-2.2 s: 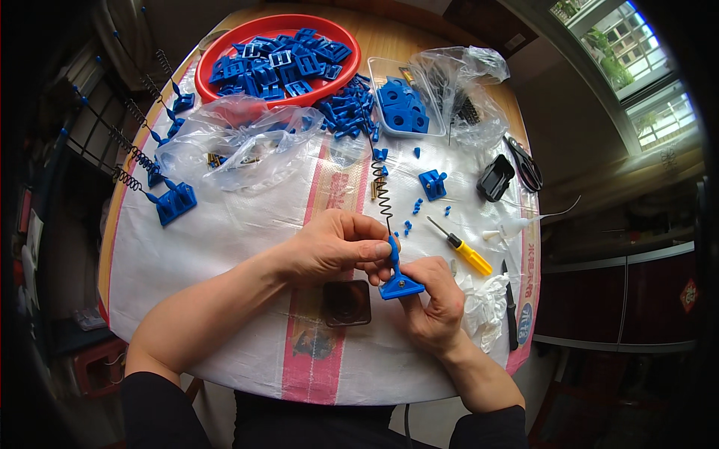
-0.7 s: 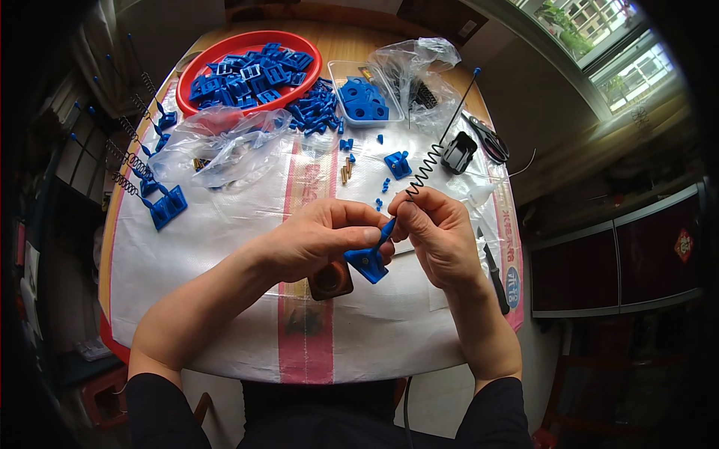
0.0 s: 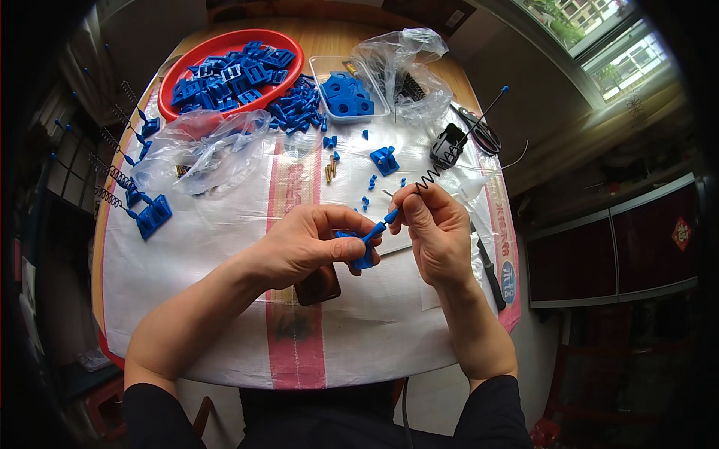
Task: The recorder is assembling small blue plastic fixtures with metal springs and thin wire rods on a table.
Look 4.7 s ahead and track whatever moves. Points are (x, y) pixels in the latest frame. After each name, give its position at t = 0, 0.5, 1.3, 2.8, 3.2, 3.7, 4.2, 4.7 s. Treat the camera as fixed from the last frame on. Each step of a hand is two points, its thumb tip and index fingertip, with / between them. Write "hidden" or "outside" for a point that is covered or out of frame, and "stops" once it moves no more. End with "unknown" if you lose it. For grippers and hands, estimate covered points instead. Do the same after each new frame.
blue plastic base with stem: (359, 249) (358, 249) (365, 259) (352, 233) (344, 241) (348, 242) (355, 244) (356, 244)
black coiled wire rod with blue tip: (445, 161) (439, 172) (426, 173) (349, 125) (329, 123) (331, 127) (318, 131) (313, 130)
left hand: (367, 245)/(376, 237) (364, 241)/(375, 234) (369, 238)/(376, 243) (345, 202)/(360, 191) (328, 172)/(346, 176) (333, 183)/(347, 187) (329, 185)/(343, 193) (330, 190)/(345, 196)
right hand: (411, 198)/(397, 198) (401, 204)/(390, 204) (398, 206)/(386, 209) (365, 243)/(360, 230) (364, 248)/(353, 240) (362, 246)/(363, 237) (366, 245)/(370, 232) (366, 244)/(372, 230)

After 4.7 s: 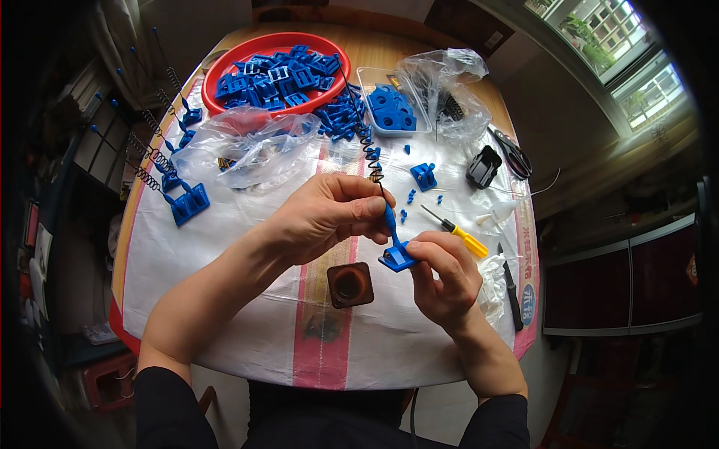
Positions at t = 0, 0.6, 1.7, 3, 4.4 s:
black coiled wire rod with blue tip: (366, 141) (374, 143) (378, 146) (389, 143) (384, 141)
left hand: (379, 200)/(390, 207) (380, 209)/(390, 209) (385, 221)/(396, 229) (391, 225)/(401, 228) (389, 219)/(398, 226)
right hand: (405, 254)/(415, 242) (403, 258)/(409, 249) (398, 266)/(411, 258) stops

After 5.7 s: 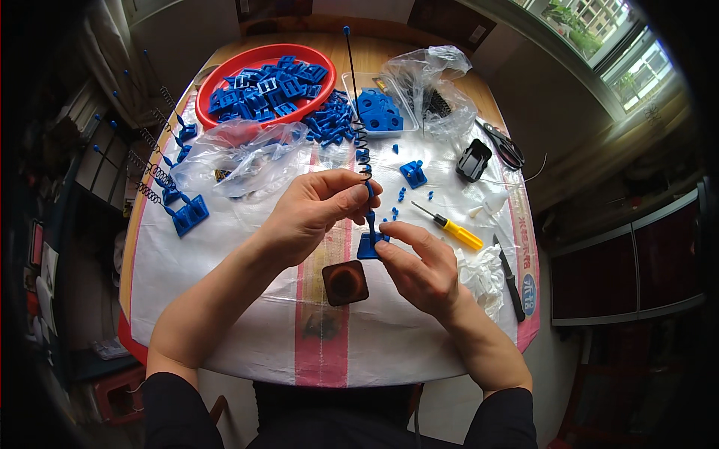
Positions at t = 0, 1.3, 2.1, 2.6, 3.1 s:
blue plastic base with stem: (372, 241) (353, 237) (371, 224) stops
black coiled wire rod with blue tip: (361, 137) (357, 134) (372, 162) (385, 166) (392, 177)
left hand: (362, 191)/(377, 188) (365, 175)/(373, 172) (379, 199)/(387, 192) (381, 205)/(387, 197) (380, 209)/(388, 202)
right hand: (390, 253)/(384, 244) (365, 239)/(372, 231) (380, 226)/(383, 218) stops

